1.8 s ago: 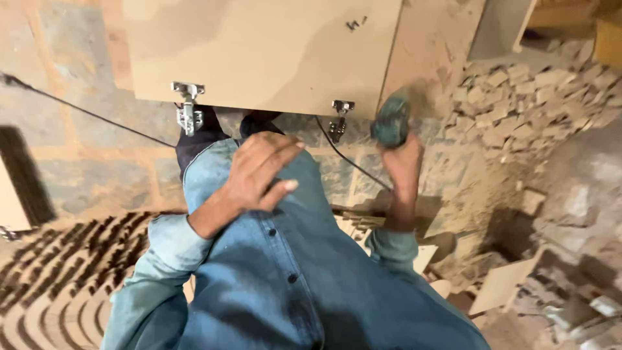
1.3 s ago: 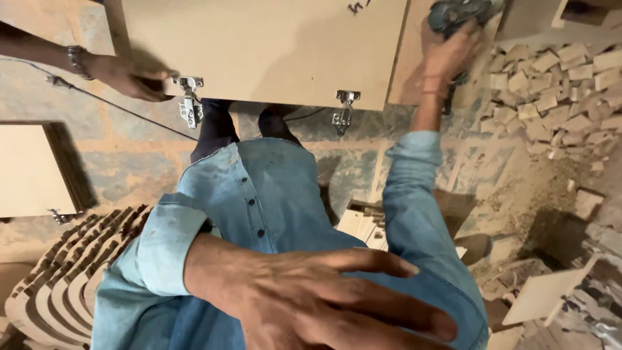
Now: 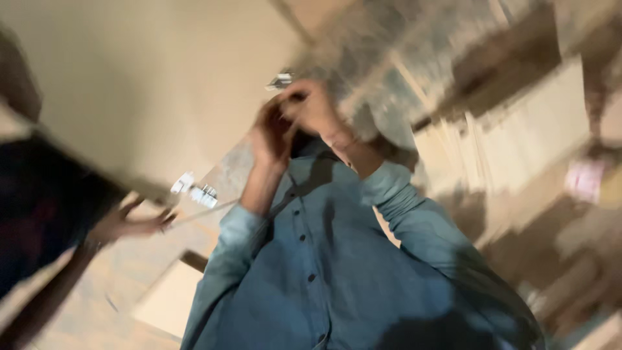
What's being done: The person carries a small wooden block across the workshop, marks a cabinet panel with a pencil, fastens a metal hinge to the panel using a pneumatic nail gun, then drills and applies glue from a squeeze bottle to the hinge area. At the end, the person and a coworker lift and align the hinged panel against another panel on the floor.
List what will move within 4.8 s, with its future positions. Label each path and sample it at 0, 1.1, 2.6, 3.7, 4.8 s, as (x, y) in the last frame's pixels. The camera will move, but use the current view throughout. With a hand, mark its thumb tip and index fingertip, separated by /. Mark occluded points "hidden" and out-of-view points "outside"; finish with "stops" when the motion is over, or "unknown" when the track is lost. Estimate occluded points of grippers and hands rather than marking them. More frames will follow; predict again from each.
MDF panel with two hinge holes: hidden (564, 149) (413, 118) (288, 287) (208, 130)
left hand: (264, 106)/(279, 97) (424, 131)/(424, 136) (310, 137)/(336, 137) (336, 251)/(326, 249) (249, 152)/(249, 145)
right hand: (282, 103)/(281, 94) (508, 131)/(494, 133) (447, 130)/(435, 129) (357, 202)/(336, 201) (331, 28)/(318, 33)

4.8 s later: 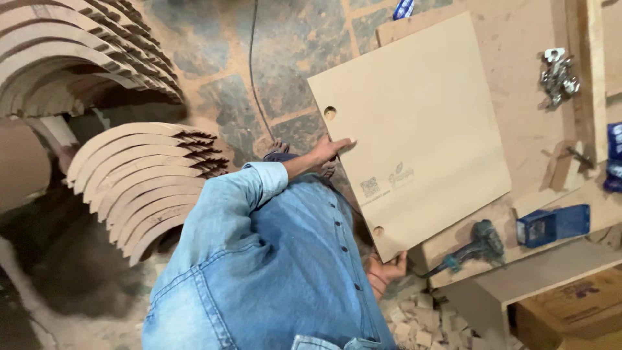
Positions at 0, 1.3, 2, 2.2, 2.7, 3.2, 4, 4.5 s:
MDF panel with two hinge holes: (410, 131) (442, 111) hidden hidden hidden hidden hidden hidden
left hand: (352, 141)/(351, 141) (245, 72)/(251, 75) outside outside outside outside outside/(169, 0) outside
right hand: (408, 252)/(403, 239) (323, 113)/(312, 116) outside outside outside outside outside outside

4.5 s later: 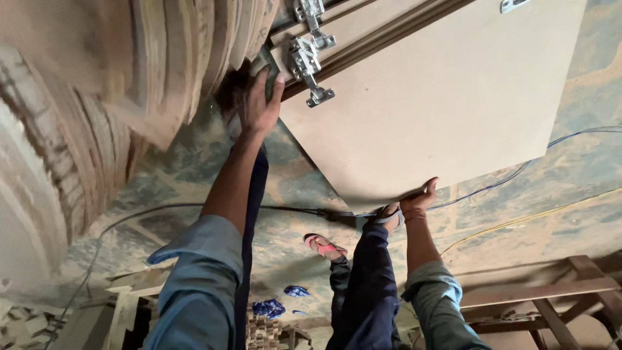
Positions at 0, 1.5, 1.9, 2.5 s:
stack of hinged cabinet panels: (428, 97) (415, 183) (439, 233) (450, 272)
left hand: (282, 79)/(268, 67) (312, 253)/(310, 216) (319, 294)/(320, 272) (341, 335)/(330, 319)
right hand: (442, 175)/(426, 160) (401, 207)/(389, 192) (413, 333)/(409, 318) outside

